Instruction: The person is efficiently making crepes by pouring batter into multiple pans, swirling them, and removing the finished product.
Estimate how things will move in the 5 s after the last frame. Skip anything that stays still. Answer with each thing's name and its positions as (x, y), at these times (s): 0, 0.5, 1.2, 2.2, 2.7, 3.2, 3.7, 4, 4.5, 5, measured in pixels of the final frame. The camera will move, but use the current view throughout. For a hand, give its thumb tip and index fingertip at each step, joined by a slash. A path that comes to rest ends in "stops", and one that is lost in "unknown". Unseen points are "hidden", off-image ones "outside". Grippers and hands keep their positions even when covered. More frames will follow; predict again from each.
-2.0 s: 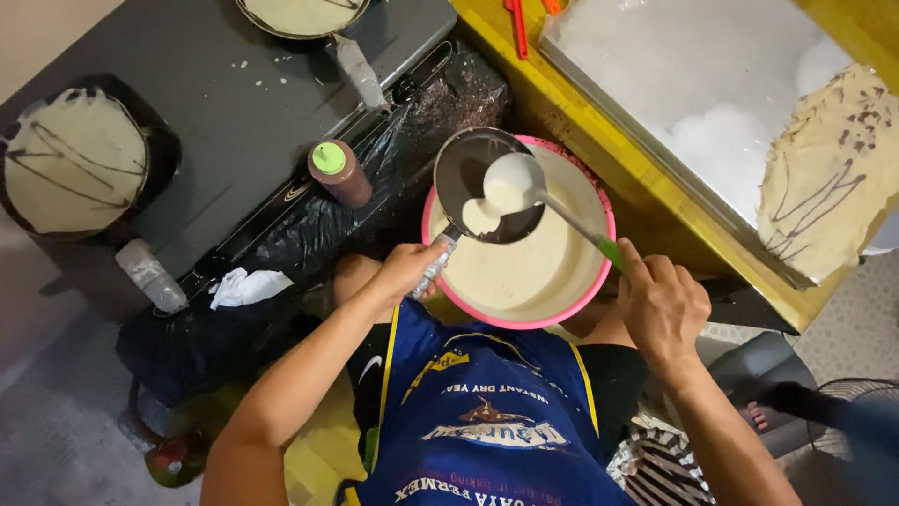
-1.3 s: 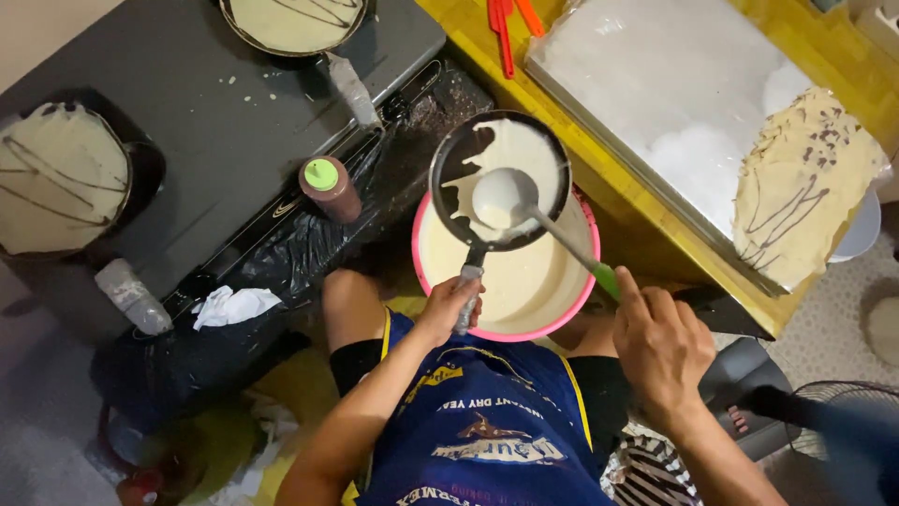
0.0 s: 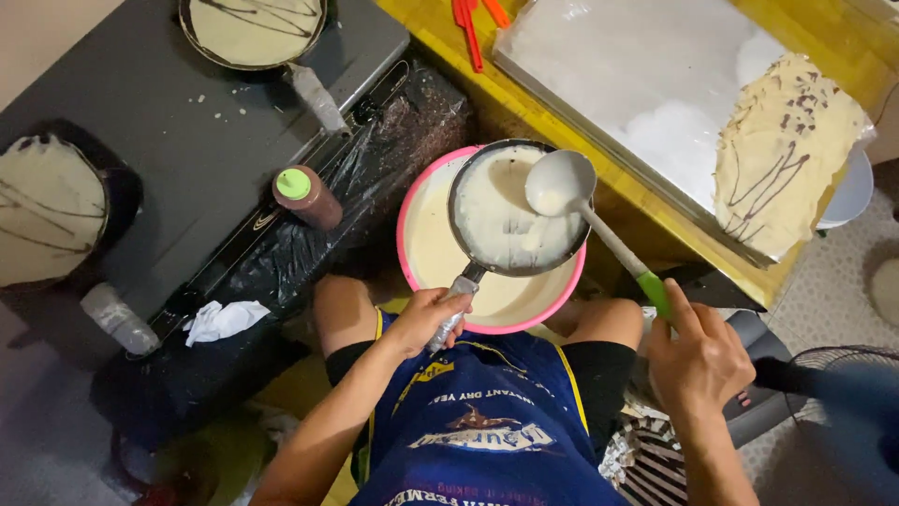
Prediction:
small black frying pan with wrapped handle: (518, 208) (520, 240) (471, 227) (456, 219) (303, 20) (253, 6) (254, 21) stops
small black frying pan with wrapped handle: (254, 25) (254, 25) (254, 25) (254, 25) outside (634, 167) (787, 176) (828, 135) (334, 144) (207, 256)
metal ladle with green handle: (593, 221) (563, 204) (555, 264) (555, 308) stops
chocolate squeeze bottle with green cap: (306, 198) (306, 198) (306, 198) (306, 198) (306, 198) (306, 198) (306, 198) (306, 198) (315, 188) (325, 177)
left hand: (468, 296)/(466, 311) (470, 305)/(469, 324) (410, 299)/(389, 288) (438, 288)/(428, 303) (351, 109)/(361, 125) (284, 91)/(326, 87) (494, 269)/(515, 293) (507, 265)/(518, 278) (425, 282)/(414, 276) (279, 369)/(280, 391)
right hand: (677, 315)/(671, 280) (622, 278)/(629, 251) (598, 309)/(603, 294) (405, 135)/(407, 118) (417, 21)/(390, 26) (668, 291)/(632, 263) (765, 285)/(801, 254) (792, 242)/(833, 229) (430, 241)/(410, 280) (304, 209)/(334, 164)

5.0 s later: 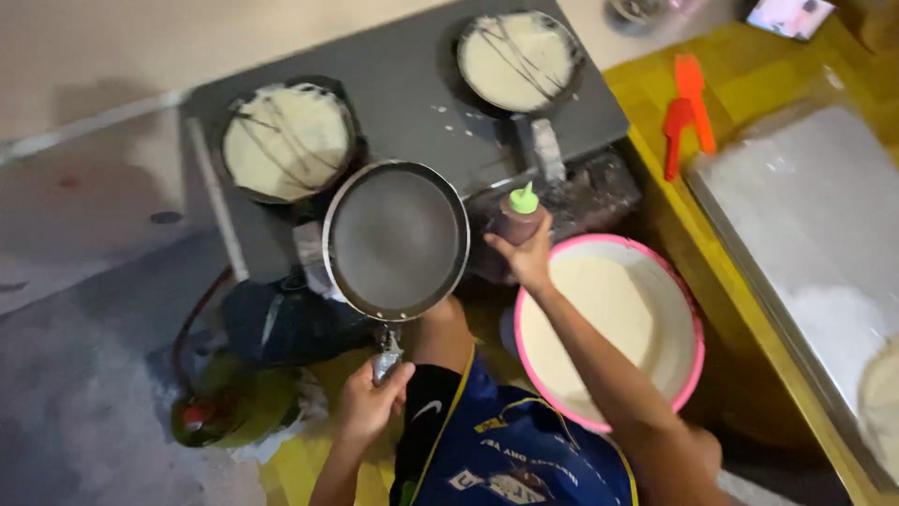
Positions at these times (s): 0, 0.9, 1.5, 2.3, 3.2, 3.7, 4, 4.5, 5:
small black frying pan with wrapped handle: (396, 240) (667, 367) (316, 211) (603, 316) (612, 284) (617, 283) (666, 297) (669, 359) (691, 360)
metal ladle with green handle: (644, 429) (644, 429) (644, 429) (668, 395) (695, 334) (718, 338) (698, 343) (715, 359) (771, 367)
chocolate squeeze bottle with green cap: (521, 221) (737, 464) (495, 226) stops
left hand: (410, 366)/(402, 385) (597, 427)/(574, 437) (386, 352)/(381, 352) (547, 369)/(519, 375) (568, 330)/(548, 350) (572, 367)/(570, 387) (608, 356)/(599, 380) (609, 396)/(583, 403) (608, 419)/(591, 423)
right hand: (490, 239)/(529, 212) (712, 463)/(743, 438) (471, 246)/(501, 211) (698, 435)/(692, 434) (757, 440)/(761, 410) (797, 450)/(794, 417) (769, 454)/(770, 422) (754, 457)/(769, 431) (827, 493)/(829, 462)

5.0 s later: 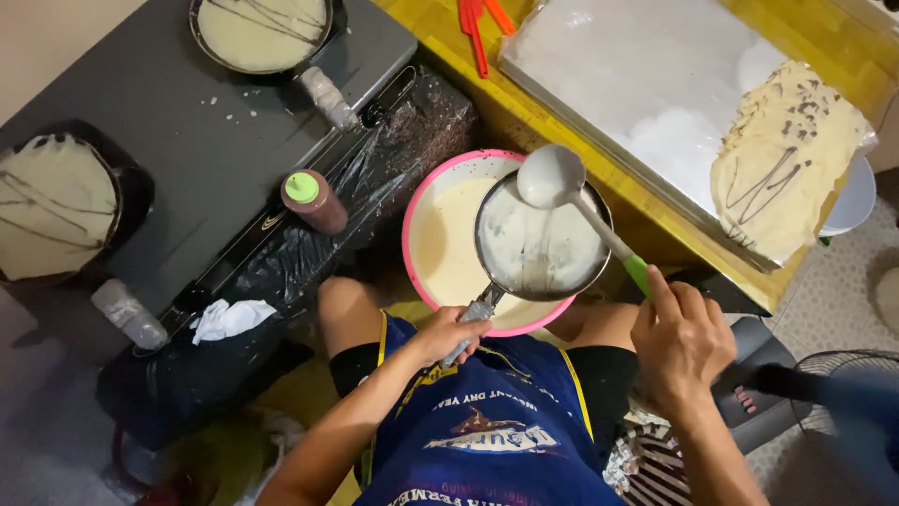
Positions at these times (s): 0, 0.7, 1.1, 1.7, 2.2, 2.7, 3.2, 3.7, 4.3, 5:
small black frying pan with wrapped handle: (542, 235) (476, 227) (486, 234) (484, 221) (235, 133) (43, 196) hidden hidden (38, 203) (38, 203)
small black frying pan with wrapped handle: (51, 208) (51, 208) (51, 208) (51, 208) outside (458, 127) (817, 196) (785, 132) (181, 231) (478, 248)
metal ladle with green handle: (584, 211) (556, 275) (538, 300) hidden hidden (563, 309) (563, 309) (563, 309) (563, 309) hidden
chocolate squeeze bottle with green cap: (315, 201) (315, 201) (315, 201) (315, 201) (315, 201) (315, 201) (315, 201) (315, 201) (315, 201) (540, 280)
left hand: (491, 322)/(481, 332) (421, 297)/(399, 298) (420, 297)/(416, 295) (468, 311)/(469, 306) (279, 220)/(297, 236) (99, 277)/(146, 273) (340, 318)/(400, 347) (464, 312)/(470, 321) (290, 348)/(290, 355) (447, 337)/(435, 350)
right hand: (661, 296)/(651, 270) (610, 313)/(607, 293) (573, 321)/(576, 321) (357, 295)/(357, 294) (42, 240)/(37, 254) (532, 266)/(500, 237) (753, 310)/(792, 284) (751, 252)/(776, 233) (342, 240)/(358, 212) (507, 299)/(520, 253)

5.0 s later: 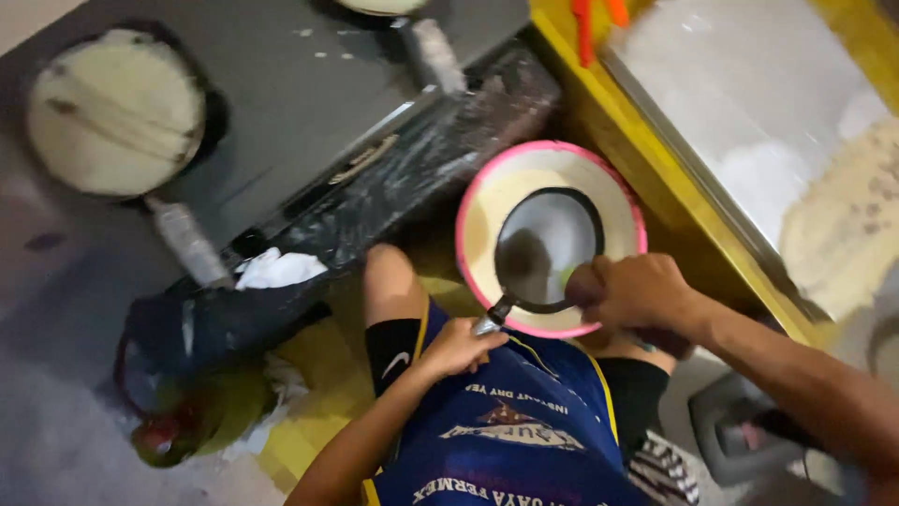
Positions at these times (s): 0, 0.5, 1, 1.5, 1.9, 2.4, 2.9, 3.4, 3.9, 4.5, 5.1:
small black frying pan with wrapped handle: (549, 250) (604, 267) (229, 160) (469, 191) (542, 222) (549, 217) (536, 187) (554, 181) (572, 246) (619, 241) (633, 227)
metal ladle with green handle: hidden hidden hidden (615, 328) (602, 283) (622, 267) (623, 205) (622, 223) (610, 237) (675, 204) (644, 213)
chocolate squeeze bottle with green cap: (615, 298) (682, 340) (443, 167) (399, 162) stops
left hand: (504, 335)/(487, 345) (543, 343)/(523, 352) (331, 316)/(321, 324) (443, 328)/(428, 329) (492, 289)/(464, 301) (500, 269)/(474, 277) (495, 244)/(483, 271) (527, 288)/(524, 303) (539, 277)/(519, 295) (557, 342)/(547, 343) (547, 317)/(534, 320)
right hand: (582, 312)/(599, 266) (639, 330)/(685, 310) (423, 193)/(448, 145) (568, 302)/(575, 301) (636, 313)/(639, 312) (705, 332)/(703, 306) (702, 287)/(702, 259) (737, 319)/(718, 290) (675, 314)/(684, 286) (776, 308)/(764, 279) (753, 314)/(757, 282)

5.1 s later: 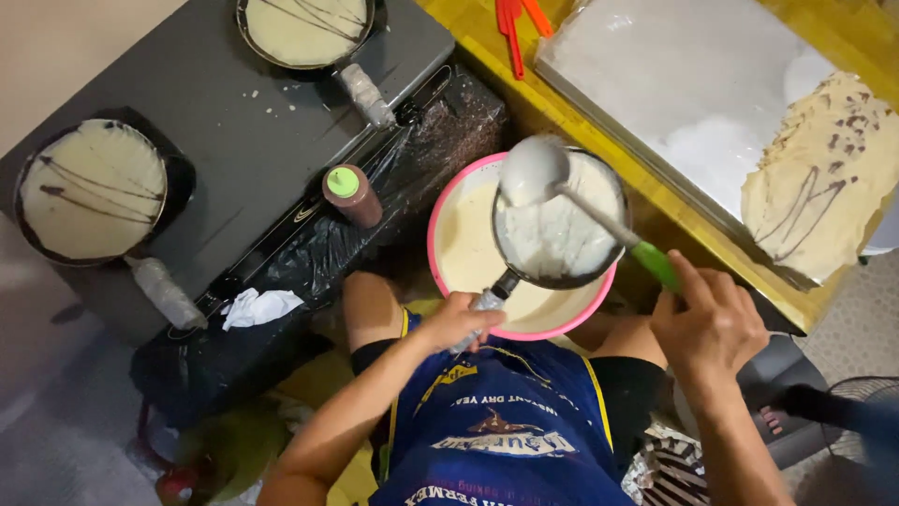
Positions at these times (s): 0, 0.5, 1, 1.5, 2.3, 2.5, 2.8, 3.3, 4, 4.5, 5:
small black frying pan with wrapped handle: (306, 24) (306, 24) (306, 24) outside (655, 161) (783, 222) (843, 212) (894, 160) (189, 221) (389, 232) (553, 271)
small black frying pan with wrapped handle: (560, 218) (526, 228) (505, 221) (495, 209) (305, 8) (305, 32) stops
metal ladle with green handle: (579, 204) (564, 293) (559, 312) (583, 311) stops
chocolate squeeze bottle with green cap: (351, 195) (351, 195) (351, 195) (351, 195) (351, 195) (351, 195) (351, 195) (351, 195) (351, 195) (505, 254) (641, 336)
left hand: (502, 316)/(492, 320) (440, 297)/(432, 296) (444, 281)/(433, 289) (474, 288)/(467, 306) (341, 72)/(362, 87) (385, 141)/(437, 149) (487, 227)/(520, 256) (518, 251)/(525, 261) (299, 347)/(295, 343) (399, 340)/(391, 344) (516, 350)/(501, 357)
right hand: (682, 282)/(677, 251) (612, 333)/(610, 325) (560, 331)/(570, 309) (359, 80)/(359, 92) (672, 289)/(667, 293) (722, 339)/(716, 339) (791, 329)/(838, 304) (844, 284)/(876, 264) (349, 224)/(379, 162) (452, 267)/(484, 211) (599, 331)/(619, 294)

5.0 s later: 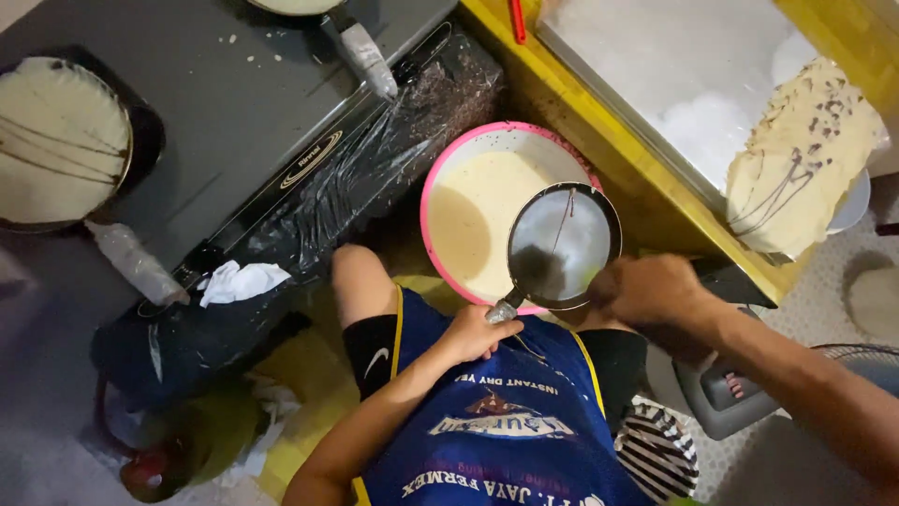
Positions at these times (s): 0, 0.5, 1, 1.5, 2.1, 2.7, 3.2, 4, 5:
small black frying pan with wrapped handle: (563, 247) (411, 157) (190, 221) (495, 193) (496, 199) (513, 187) (496, 175) (535, 215) (503, 209)
metal ladle with green handle: (569, 318) (569, 318) (569, 318) (559, 264) (592, 232) (574, 222) (585, 170) (579, 203) (593, 241)
chocolate squeeze bottle with green cap: (646, 312) (564, 174) (345, 151) stops
left hand: (520, 326)/(503, 334) (420, 282)/(414, 294) (311, 340)/(297, 357) (455, 272)/(427, 281) (442, 269)/(414, 270) (474, 246)/(461, 265) (460, 248)/(464, 274) (508, 256)/(491, 275) (462, 278)/(439, 274)
right hand: (608, 307)/(624, 270) (533, 179)/(552, 143) (374, 207)/(395, 145) (598, 280)/(595, 277) (639, 261)/(637, 255) (650, 285)/(649, 253) (659, 251)/(661, 213) (639, 272)/(642, 242) (636, 294)/(647, 278)

